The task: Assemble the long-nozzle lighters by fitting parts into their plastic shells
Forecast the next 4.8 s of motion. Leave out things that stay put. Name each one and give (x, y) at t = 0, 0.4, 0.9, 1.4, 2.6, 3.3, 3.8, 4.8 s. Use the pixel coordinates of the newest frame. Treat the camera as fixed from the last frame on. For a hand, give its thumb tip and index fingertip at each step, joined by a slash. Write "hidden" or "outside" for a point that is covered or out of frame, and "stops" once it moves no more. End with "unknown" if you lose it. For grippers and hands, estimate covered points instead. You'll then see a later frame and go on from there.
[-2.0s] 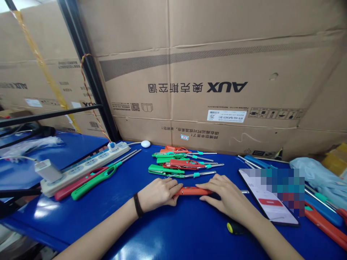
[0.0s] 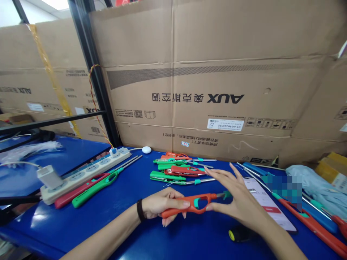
orange long-nozzle lighter: (196, 203) (195, 207) (202, 204) (200, 217) (192, 208) (192, 201) (185, 205) (187, 201)
black and yellow screwdriver: (241, 234) (241, 234) (241, 234) (241, 234) (241, 234) (241, 234) (239, 232) (164, 183)
left hand: (191, 205)/(185, 218) (191, 216)/(183, 212) (190, 215)/(181, 211) (191, 223)/(179, 217) (182, 207)/(168, 212) (180, 220)/(180, 206) (161, 234)/(168, 205) (180, 232)/(169, 212)
right hand: (204, 209)/(201, 178) (198, 212)/(201, 213) (228, 212)/(221, 199) (218, 231)/(227, 243) (211, 223)/(218, 239) (212, 207)/(208, 204) (231, 232)/(227, 219) (176, 177)/(176, 169)

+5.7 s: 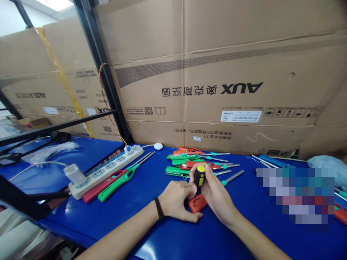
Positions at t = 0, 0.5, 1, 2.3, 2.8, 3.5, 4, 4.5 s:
orange long-nozzle lighter: (204, 199) (215, 200) (215, 200) (215, 200) (214, 199) stops
black and yellow screwdriver: (200, 178) (247, 169) (235, 177) (229, 180) (227, 181) stops
left hand: (200, 218)/(188, 204) (173, 163)/(171, 172) (181, 181)/(179, 181) (184, 179)/(184, 180) (196, 205)/(195, 203) (200, 211)/(197, 210) (200, 210)/(196, 212) (200, 215)/(202, 220)
right hand: (206, 163)/(195, 173) (254, 160)/(236, 159) (234, 173)/(226, 171) (225, 178)/(220, 177) (223, 180)/(218, 178) stops

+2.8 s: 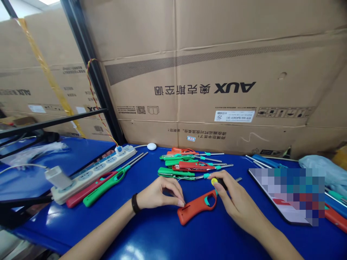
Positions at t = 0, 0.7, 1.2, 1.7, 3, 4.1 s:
orange long-nozzle lighter: (205, 201) (205, 202) (205, 202) (205, 199) (208, 203) (199, 217)
black and yellow screwdriver: (218, 183) (218, 183) (218, 184) (217, 183) (223, 183) (192, 203)
left hand: (186, 208)/(185, 206) (189, 216)/(187, 214) (190, 214)/(186, 216) (190, 219)/(192, 224) (197, 239)/(200, 218) (199, 239)/(195, 217)
right hand: (214, 182)/(210, 180) (214, 182)/(210, 182) (214, 183)/(210, 182) (213, 183)/(208, 182) (235, 171)/(217, 176) (194, 197)/(187, 193)

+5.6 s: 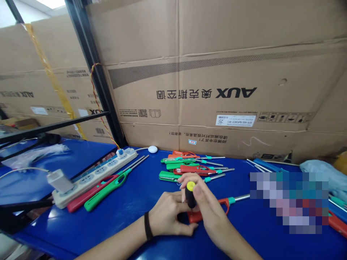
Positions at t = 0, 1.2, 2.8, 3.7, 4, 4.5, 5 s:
orange long-nozzle lighter: (221, 206) (224, 206) (223, 206) (220, 204) (217, 203) (201, 215) (103, 220)
black and yellow screwdriver: hidden hidden (200, 193) (205, 198) hidden hidden (311, 204)
left hand: (195, 225)/(194, 217) (195, 225)/(199, 214) (193, 223)/(196, 217) (190, 217)/(189, 210) (188, 212)/(190, 209) (179, 229)/(181, 220) outside/(75, 243)

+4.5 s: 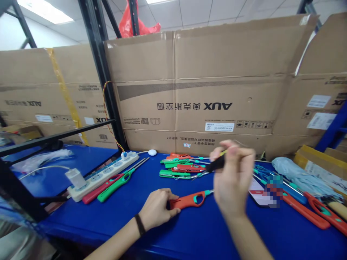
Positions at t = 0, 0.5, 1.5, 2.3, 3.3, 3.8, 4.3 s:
orange long-nozzle lighter: (194, 199) (114, 209) (135, 177) stops
black and yellow screwdriver: (217, 163) (244, 168) (226, 182) (227, 176) (227, 176) (227, 176) (223, 189)
green lighter bottom shell: (174, 175) (174, 175) (180, 180) (179, 202) (175, 208) (175, 208) (179, 200)
green lighter cover shell: hidden (172, 173) (181, 174) (173, 183) (179, 175) stops
metal nozzle with teal collar and wires: (202, 173) (202, 173) (205, 177) (214, 183) (212, 185) (211, 186) (214, 184)
clear gas tank with tube: hidden hidden hidden (169, 206) (168, 213) (167, 213) (169, 205)
left hand: (177, 210)/(178, 205) (93, 240)/(91, 228) (183, 184)/(178, 178) (185, 176)/(183, 183) (191, 205)/(184, 195) (189, 221)/(183, 198) (189, 210)/(179, 196)
right hand: (228, 148)/(228, 155) (248, 149)/(253, 154) (217, 193)/(221, 191) (205, 201)/(202, 202) (223, 177)/(231, 181) (220, 187)/(226, 180) (232, 200)/(222, 196)

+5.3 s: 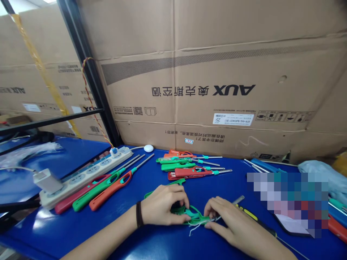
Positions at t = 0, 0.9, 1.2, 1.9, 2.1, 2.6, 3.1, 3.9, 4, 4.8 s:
green lighter bottom shell: (182, 215) (171, 229) (173, 229) (171, 224) (171, 224) (175, 223) (189, 209) stops
metal nozzle with teal collar and wires: (234, 203) (234, 204) (237, 197) (241, 193) (243, 194) (248, 196) (244, 198) (235, 196) (235, 196) hidden
teal lighter trigger: (190, 214) (185, 195) (188, 197) (188, 197) (188, 197) (188, 197) (188, 197) (188, 197) hidden hidden
clear gas tank with tube: hidden (161, 233) (155, 235) (159, 230) (159, 230) (165, 226) (180, 209) (179, 200) stops
left hand: (190, 220)/(188, 209) (191, 200)/(191, 199) (178, 240)/(179, 223) (185, 203)/(181, 200) (182, 198)/(179, 194) (170, 245)/(168, 218) (188, 222)/(185, 204) (184, 207)/(183, 201) (185, 207)/(184, 200) (188, 208)/(186, 202)
right hand: (209, 222)/(208, 220) (203, 224)/(206, 227) (208, 200)/(207, 204) (211, 195)/(205, 187) (212, 192)/(208, 189) (214, 188)/(215, 193) (210, 186)/(208, 190) (198, 207)/(199, 212) (199, 206)/(198, 207) (204, 202)/(201, 203)

